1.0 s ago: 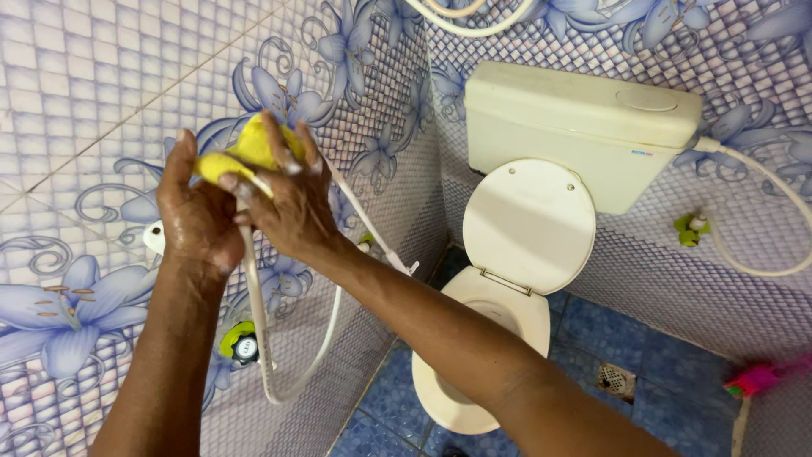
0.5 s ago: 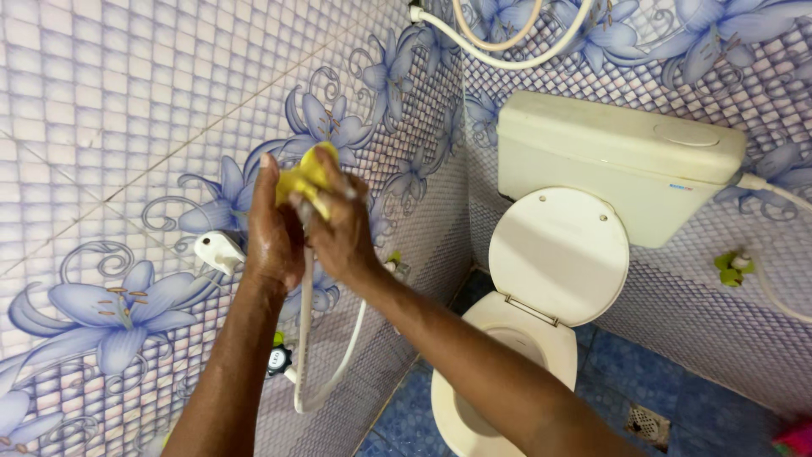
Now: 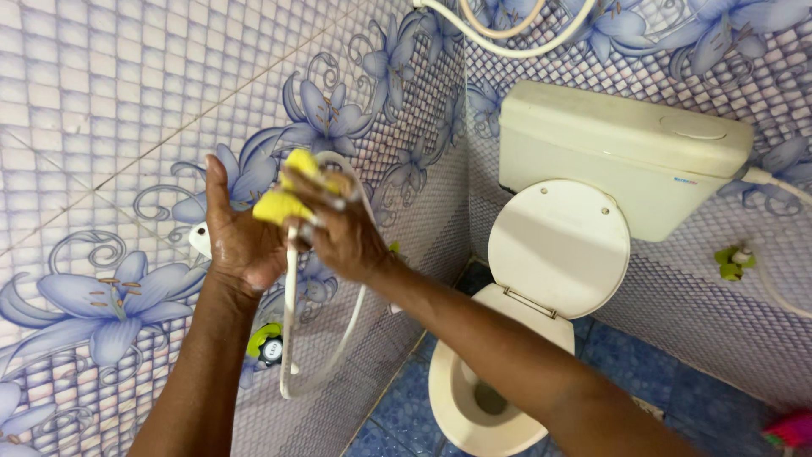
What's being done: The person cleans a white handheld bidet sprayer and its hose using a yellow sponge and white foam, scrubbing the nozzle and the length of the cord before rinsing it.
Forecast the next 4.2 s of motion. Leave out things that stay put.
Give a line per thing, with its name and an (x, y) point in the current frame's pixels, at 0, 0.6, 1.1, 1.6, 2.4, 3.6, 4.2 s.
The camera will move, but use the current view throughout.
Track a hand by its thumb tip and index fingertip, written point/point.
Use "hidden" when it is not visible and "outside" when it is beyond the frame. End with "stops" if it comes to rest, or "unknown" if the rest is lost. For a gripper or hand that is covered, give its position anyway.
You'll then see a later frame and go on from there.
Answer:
yellow sponge: (287, 193) (280, 224) (354, 211) (373, 164) (355, 172) (299, 211) (298, 222)
white bidet sprayer with hose: (294, 231) (318, 176) (332, 201) (343, 202) (330, 211) (334, 199) (284, 229)
left hand: (199, 166)/(311, 180) (208, 156)/(315, 175) (318, 212)/(323, 204) (314, 240)/(321, 251) (307, 240)/(317, 257) (297, 235)/(311, 252) (255, 204)/(277, 214)
right hand: (294, 215)/(288, 186) (296, 218)/(296, 181) (383, 209)/(354, 203) (383, 166)/(364, 158) (357, 168)/(345, 170) (321, 214)/(318, 200) (293, 224)/(290, 198)

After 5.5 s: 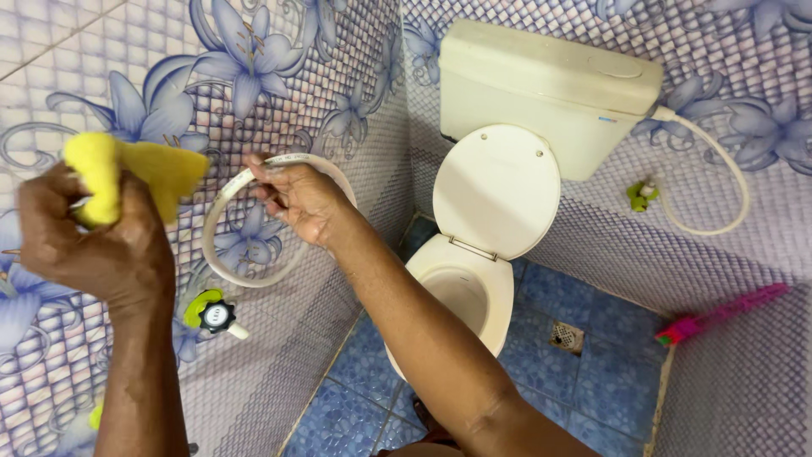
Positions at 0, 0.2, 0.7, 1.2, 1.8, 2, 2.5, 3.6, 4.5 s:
yellow sponge: (129, 175) (210, 185) (223, 199) (227, 227) (220, 232) (211, 224) (233, 215) (225, 230) (225, 208)
white bidet sprayer with hose: (273, 163) (268, 165) (272, 173) (250, 195) (263, 170) (256, 159) (256, 185) (260, 177) (285, 149)
left hand: (128, 182)/(106, 191) (212, 198)/(185, 186) (250, 215)/(217, 200) (248, 214)/(222, 223) (242, 220)/(219, 223) (230, 213)/(213, 222) (240, 211)/(228, 207) (247, 229)/(229, 221) (248, 216)/(228, 203)
right hand: (259, 166)/(247, 162) (249, 172)/(240, 168) (228, 186)/(211, 191) (240, 165)/(220, 189) (257, 129)/(229, 148) (261, 113)/(228, 126) (288, 126)/(276, 142) (296, 121)/(295, 126) (256, 127)/(241, 149)

